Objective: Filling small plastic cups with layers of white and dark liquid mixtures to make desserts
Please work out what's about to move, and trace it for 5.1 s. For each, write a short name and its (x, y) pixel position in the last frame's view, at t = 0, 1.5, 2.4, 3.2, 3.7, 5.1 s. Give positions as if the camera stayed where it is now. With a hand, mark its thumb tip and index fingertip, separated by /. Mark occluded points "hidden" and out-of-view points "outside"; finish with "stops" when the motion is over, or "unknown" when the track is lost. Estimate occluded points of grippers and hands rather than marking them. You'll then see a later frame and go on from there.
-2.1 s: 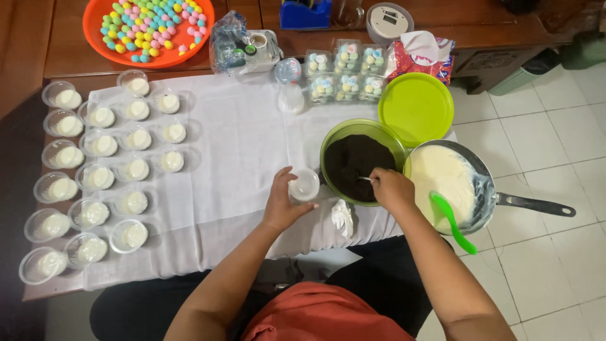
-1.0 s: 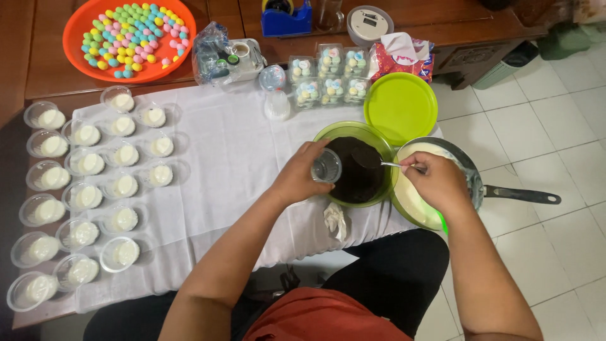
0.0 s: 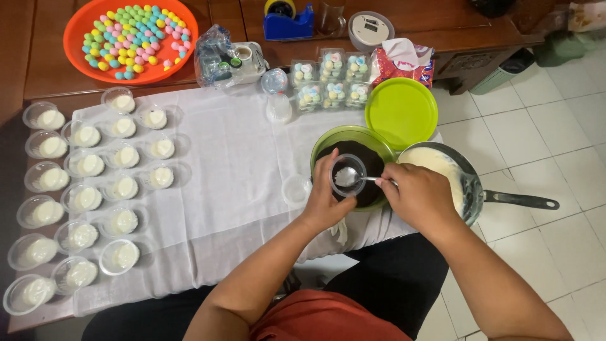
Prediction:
metal spoon: (365, 178) (362, 183) (380, 187) stops
green plastic ladle: hidden hidden (436, 209) (449, 225) (472, 211) (494, 197)
small clear plastic cup: (347, 175) (341, 178) (351, 186) (378, 190) (420, 173) (441, 177)
left hand: (355, 195)/(339, 151) (352, 187)/(329, 155) (356, 206)/(346, 158) (379, 216)/(370, 169) (417, 199)/(412, 156) (442, 199)/(436, 158)
right hand: (385, 182)/(391, 182) (382, 189)/(387, 188) (448, 226)/(460, 220) (464, 229)/(463, 232) (486, 230)/(486, 237) (511, 221)/(503, 227)

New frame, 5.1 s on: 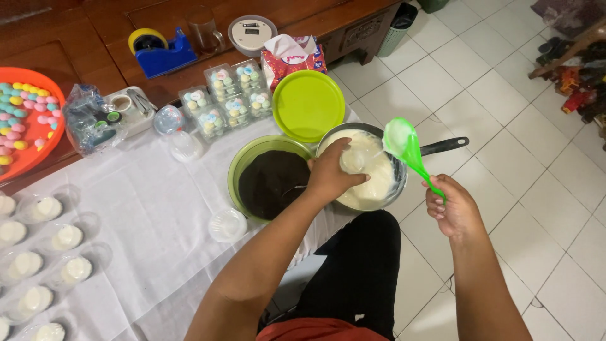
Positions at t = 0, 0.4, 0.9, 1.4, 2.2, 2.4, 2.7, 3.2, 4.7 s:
green plastic ladle: (413, 157) (401, 182) (398, 194) stops
small clear plastic cup: (354, 159) (314, 122) (328, 150) (300, 156) (186, 241) (152, 268) (95, 296) stops
small clear plastic cup: (227, 225) (227, 225) (227, 225) (227, 225) (227, 225) (227, 225) (227, 225) (227, 225) (219, 190)
left hand: (366, 179)/(349, 141) (324, 142)/(306, 105) (340, 174)/(321, 128) (315, 174)/(290, 135) (205, 257)/(160, 233) (168, 280)/(122, 269) (114, 298)/(59, 310) (167, 270)/(115, 260) (241, 202)/(209, 176)
right hand: (431, 176)/(427, 184) (417, 196)/(420, 190) (368, 171)/(352, 150) (372, 216)/(366, 192) (296, 241)/(293, 234) (297, 239)/(297, 238) (291, 243)/(300, 235) (284, 246)/(281, 232) (303, 196)/(303, 194)

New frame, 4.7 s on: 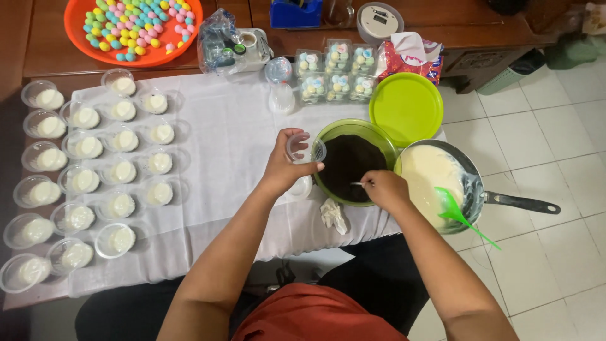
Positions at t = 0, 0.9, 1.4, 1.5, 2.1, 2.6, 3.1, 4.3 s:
metal spoon: (358, 184) (387, 158) (377, 171) (376, 171) (381, 171) (415, 146) (406, 151) (397, 162)
small clear plastic cup: (305, 150) (359, 157) (354, 171) (355, 169) (354, 168) (336, 151) (338, 160) (289, 130)
left hand: (324, 167)/(301, 134) (367, 181)/(363, 140) (363, 188)/(352, 142) (359, 188)/(349, 136) (361, 185)/(347, 143) (347, 171)/(333, 134) (347, 178)/(333, 134) (306, 146)/(289, 105)
right hand: (367, 187)/(365, 186) (396, 158)/(398, 161) (394, 173)/(399, 174) (393, 176)/(397, 176) (392, 182)/(395, 180) (422, 161)/(427, 159) (414, 164)/(420, 162) (403, 169)/(404, 169)

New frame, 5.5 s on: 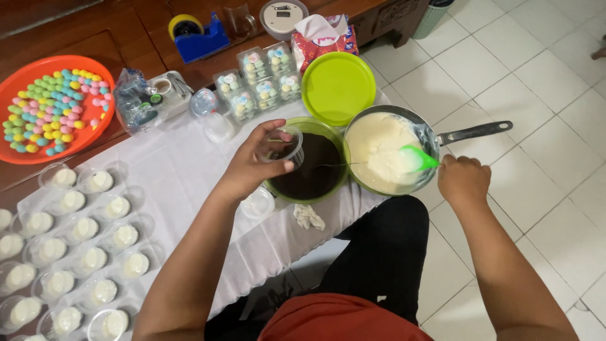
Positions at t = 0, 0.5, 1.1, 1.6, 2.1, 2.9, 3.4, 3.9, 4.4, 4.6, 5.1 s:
metal spoon: (337, 165) (337, 165) (337, 165) (337, 165) (337, 165) (337, 165) (337, 165) (337, 165) (308, 174) (311, 152) (309, 169)
green plastic ladle: (426, 161) (408, 172) (446, 140) (437, 122) (436, 121) (366, 187) (352, 195) (323, 211) stops
small clear plastic cup: (282, 149) (303, 157) (374, 147) (384, 140) (382, 136) (274, 166) (137, 302) (137, 305) stops
small clear plastic cup: (258, 203) (258, 203) (258, 203) (258, 203) (258, 203) (258, 203) (258, 203) (258, 203) (250, 213) (259, 210) (243, 195)
left hand: (291, 169)/(284, 122) (316, 181)/(295, 131) (384, 166)/(371, 130) (396, 157)/(381, 123) (393, 160)/(382, 119) (284, 190)/(258, 155) (155, 301)/(113, 310) (167, 296)/(122, 299) (245, 232)/(240, 202) (252, 230)/(247, 202) (250, 213)/(233, 182)
right hand: (446, 168)/(447, 162) (424, 180)/(425, 183) (464, 165)/(465, 169) (451, 154)/(455, 155) (451, 158)/(453, 159) (412, 172)/(416, 162) (349, 159)/(350, 150) (341, 163)/(344, 151) (328, 171)/(329, 170) (336, 154)/(330, 148) (325, 171)/(325, 168)

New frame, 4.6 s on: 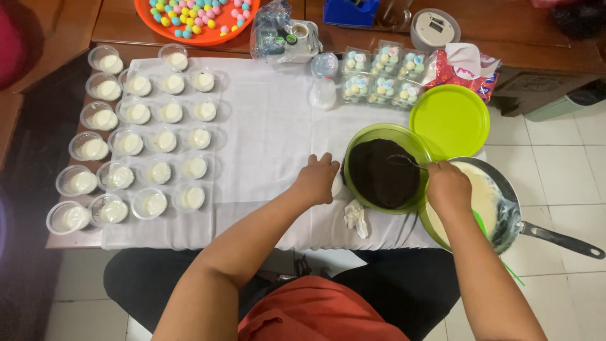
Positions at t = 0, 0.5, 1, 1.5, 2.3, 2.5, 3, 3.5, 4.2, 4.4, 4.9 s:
metal spoon: (413, 163) (403, 177) (428, 168) (421, 177) (414, 173) (414, 173) (436, 176) (415, 189) stops
green plastic ladle: (482, 229) (482, 229) (482, 229) (482, 229) (482, 229) (482, 229) (482, 229) (510, 227) (528, 211) (522, 207) (521, 240)
small clear plastic cup: (334, 184) (341, 163) (388, 162) (397, 173) (392, 164) (390, 162) (355, 151) (368, 172) (380, 180) (385, 186) (391, 184)
left hand: (322, 197)/(330, 171) (344, 183)/(342, 148) (396, 187)/(391, 145) (409, 196)/(405, 150) (399, 181)/(385, 139) (399, 176)/(383, 151) (372, 167)/(339, 122) (382, 196)/(375, 145) (393, 208)/(391, 155) (397, 211)/(396, 159) (398, 211)/(397, 160)
right hand: (434, 178)/(430, 169) (416, 187)/(415, 184) (447, 179)/(446, 176) (439, 180)/(446, 184) (432, 185)/(440, 186) (431, 185)/(438, 187) (451, 187)/(454, 189) (510, 243)/(510, 239) (518, 207)/(514, 215) (523, 209)/(518, 214) (521, 250)/(516, 255)

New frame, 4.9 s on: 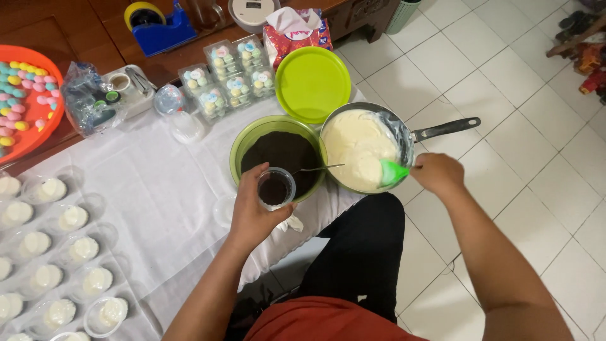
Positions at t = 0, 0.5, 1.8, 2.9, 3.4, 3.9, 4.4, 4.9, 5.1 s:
metal spoon: (314, 169) (314, 169) (314, 169) (314, 169) (314, 169) (314, 169) (300, 175) (295, 156) (291, 173)
green plastic ladle: (398, 171) (401, 158) (412, 137) (377, 167) stops
small clear plastic cup: (276, 188) (312, 150) (364, 138) (135, 200) (61, 178) (53, 174) (69, 173) stops
small clear plastic cup: (224, 211) (224, 211) (224, 211) (224, 211) (224, 211) (224, 211) (237, 212) (234, 218) (230, 215)
left hand: (294, 208)/(265, 164) (330, 171)/(305, 129) (373, 161)/(359, 123) (167, 201)/(124, 185) (93, 179)/(50, 174) (99, 171)/(47, 162) (236, 236)/(231, 196) (232, 239)/(223, 205) (233, 236)/(217, 202)
right hand: (418, 168)/(419, 173) (420, 173)/(425, 180) (430, 158)/(440, 170) (375, 154)/(384, 145) unknown

